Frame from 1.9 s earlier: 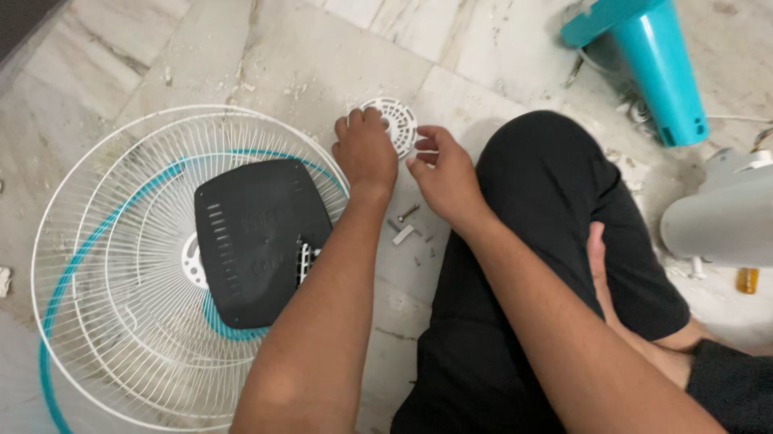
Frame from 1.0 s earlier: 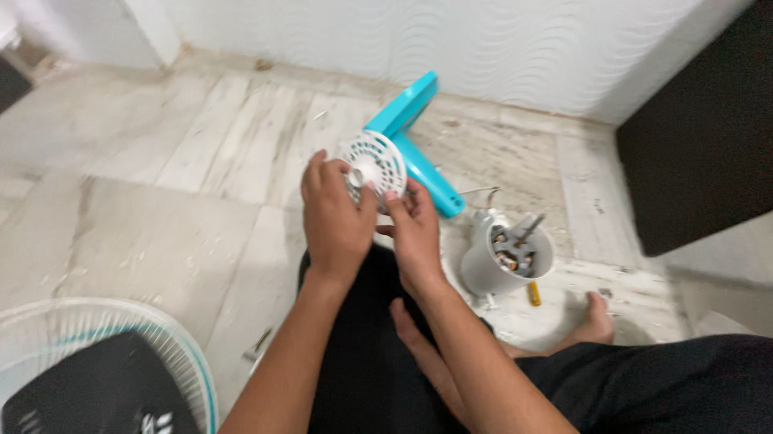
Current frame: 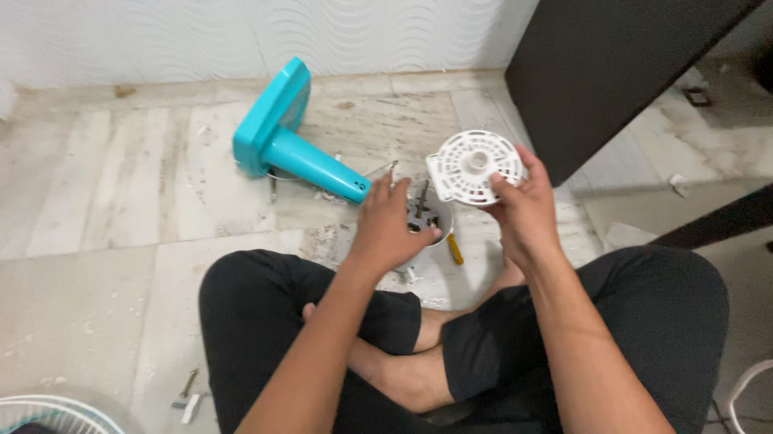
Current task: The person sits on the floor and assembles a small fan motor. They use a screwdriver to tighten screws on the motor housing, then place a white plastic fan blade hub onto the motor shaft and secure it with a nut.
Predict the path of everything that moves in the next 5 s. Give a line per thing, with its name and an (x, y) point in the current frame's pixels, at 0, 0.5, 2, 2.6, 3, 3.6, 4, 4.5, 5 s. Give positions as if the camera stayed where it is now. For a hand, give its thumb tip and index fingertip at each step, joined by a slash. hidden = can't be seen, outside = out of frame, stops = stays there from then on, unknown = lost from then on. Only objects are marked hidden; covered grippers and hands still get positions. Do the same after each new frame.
white round slotted motor cover: (477, 168) (470, 163) (419, 204) (416, 206) (416, 206) (422, 199) (431, 191) (426, 209) (425, 205)
fan motor in white housing: (423, 225) (418, 222) (417, 236) (409, 237) (413, 238) (410, 228) (416, 224) (416, 238) (415, 235)
left hand: (437, 234)/(403, 178) (442, 249)/(417, 191) (443, 265)/(398, 187) (425, 260)/(369, 199) (410, 235)/(372, 198) (413, 239)/(372, 198) (420, 246)/(388, 202) (424, 250)/(389, 200) (428, 255)/(378, 202)
right hand: (494, 177)/(511, 149) (485, 175)/(489, 153) (440, 200)/(439, 183) (443, 211)/(457, 178) (444, 207)/(444, 192) (432, 228)/(426, 233) (476, 180)/(474, 190) (445, 185)/(433, 175) (445, 193)/(456, 174)

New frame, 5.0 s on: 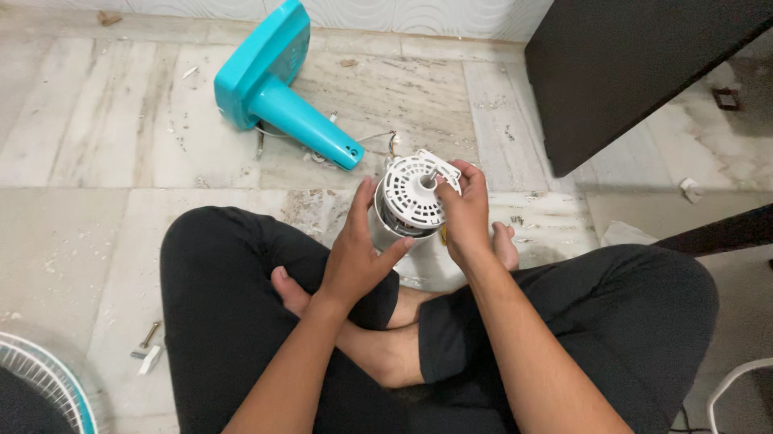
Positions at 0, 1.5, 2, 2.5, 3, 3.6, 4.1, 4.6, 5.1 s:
white round slotted motor cover: (418, 190) (411, 208) (404, 209) (409, 204) (415, 202) (417, 196) (414, 192) (412, 204) (413, 208)
left hand: (412, 243)/(365, 182) (414, 200)/(418, 192) (406, 210)/(406, 209) (419, 195)/(419, 194) (414, 205)/(423, 191) (408, 206)/(421, 178) (376, 184)/(373, 156) (384, 206)/(385, 173) (388, 216)/(391, 173)
right hand: (439, 179)/(453, 161) (418, 204)/(426, 169) (413, 227)/(423, 179) (404, 266)/(439, 173) (413, 237)/(442, 175) (415, 238)/(445, 171) (407, 245)/(426, 182) (406, 227)/(420, 192) (409, 253)/(421, 198)

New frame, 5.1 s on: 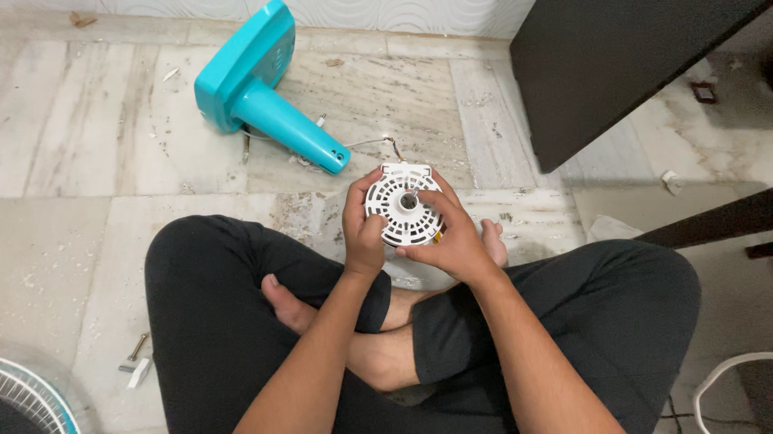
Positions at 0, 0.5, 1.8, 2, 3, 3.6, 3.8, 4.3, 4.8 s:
left hand: (379, 218)/(381, 173) (388, 204)/(380, 168) (385, 219)/(406, 179) (388, 224)/(413, 190) (415, 203)/(411, 201) (407, 199)/(399, 200) stops
right hand: (401, 255)/(412, 198) (400, 255)/(412, 200) (397, 252)/(413, 201) (396, 253)/(415, 201) (401, 253)/(418, 203) (391, 257)/(429, 190) (388, 259)/(436, 181) (417, 231)/(418, 189) (421, 220)/(413, 193)

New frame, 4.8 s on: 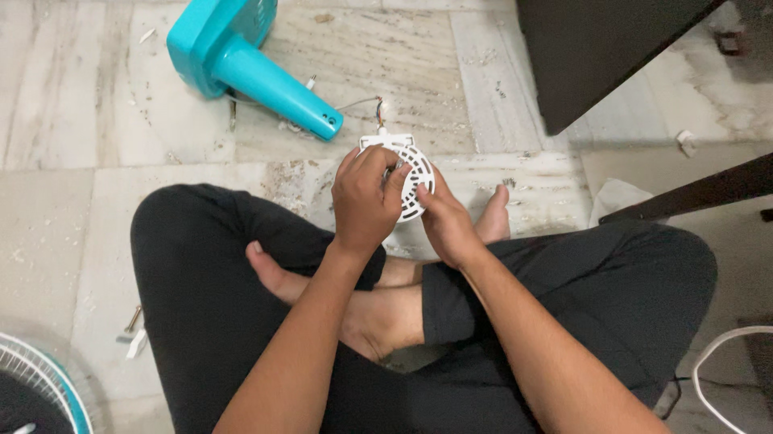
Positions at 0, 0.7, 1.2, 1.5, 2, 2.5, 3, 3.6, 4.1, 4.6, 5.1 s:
left hand: (406, 165)/(395, 168) (404, 165)/(387, 169) (347, 144)/(348, 134) (308, 141)/(357, 127) (309, 151)/(356, 128) (372, 169)/(358, 128) (367, 175)/(363, 133) (369, 176)/(365, 132) (372, 182)/(370, 136) (367, 180)/(370, 134) (374, 170)/(374, 133)
right hand: (421, 185)/(411, 155) (420, 171)/(406, 159) (413, 180)/(408, 148) (383, 229)/(423, 145) (376, 222)/(423, 148) (379, 233)/(413, 141) (379, 231)/(418, 143) (406, 191)/(411, 148) (393, 179)/(392, 152) (388, 179)/(383, 171) (398, 168)/(391, 170)

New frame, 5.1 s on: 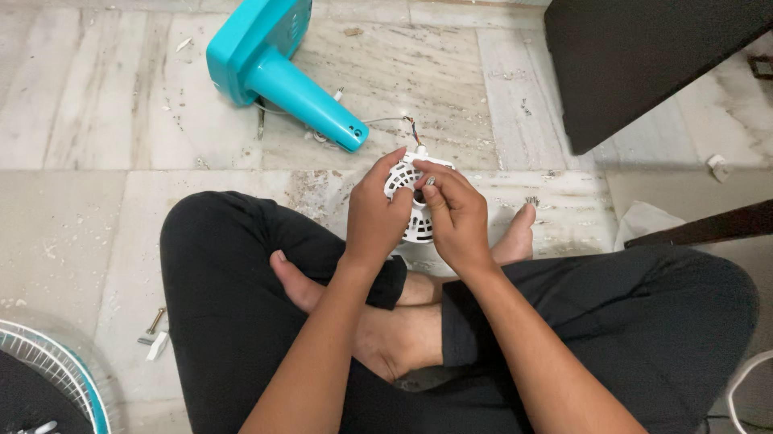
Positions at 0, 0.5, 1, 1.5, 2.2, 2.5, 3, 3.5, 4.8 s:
left hand: (401, 187)/(402, 150) (398, 186)/(405, 149) (409, 163)/(404, 167) (405, 155)/(403, 157) (400, 159)/(399, 156) (404, 162)/(404, 158) (404, 166)/(409, 160) (398, 164)/(398, 150) (395, 171)/(388, 163)
right hand: (425, 186)/(418, 187) (423, 185)/(421, 176) (426, 193)/(423, 189) (422, 192)/(420, 190) (445, 187)/(443, 172) (436, 187)/(434, 169) (433, 187)/(430, 176) (432, 182)/(434, 162) (432, 171)/(430, 169)

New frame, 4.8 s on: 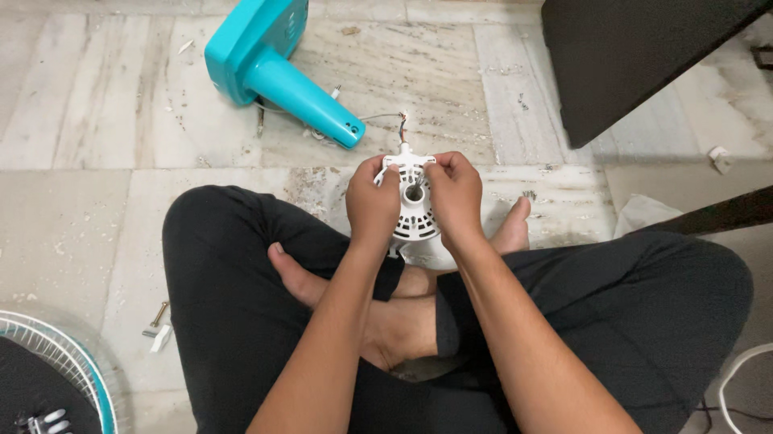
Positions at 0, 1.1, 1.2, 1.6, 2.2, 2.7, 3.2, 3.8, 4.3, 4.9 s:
left hand: (392, 166)/(385, 158) (387, 162)/(393, 154) (387, 162)/(394, 155) (391, 161)/(381, 149) (404, 217)/(389, 186) (421, 241)/(402, 194) (427, 228)/(391, 185) (425, 238)/(401, 186) (421, 238)/(399, 188) (407, 222)/(368, 180)
right hand: (429, 165)/(427, 164) (433, 162)/(427, 165) (434, 161)/(428, 165) (443, 160)/(434, 162) (445, 225)/(440, 196) (440, 231)/(440, 199) (435, 219)/(435, 194) (437, 224)/(438, 197) (435, 225)/(443, 190) (419, 221)/(431, 188)

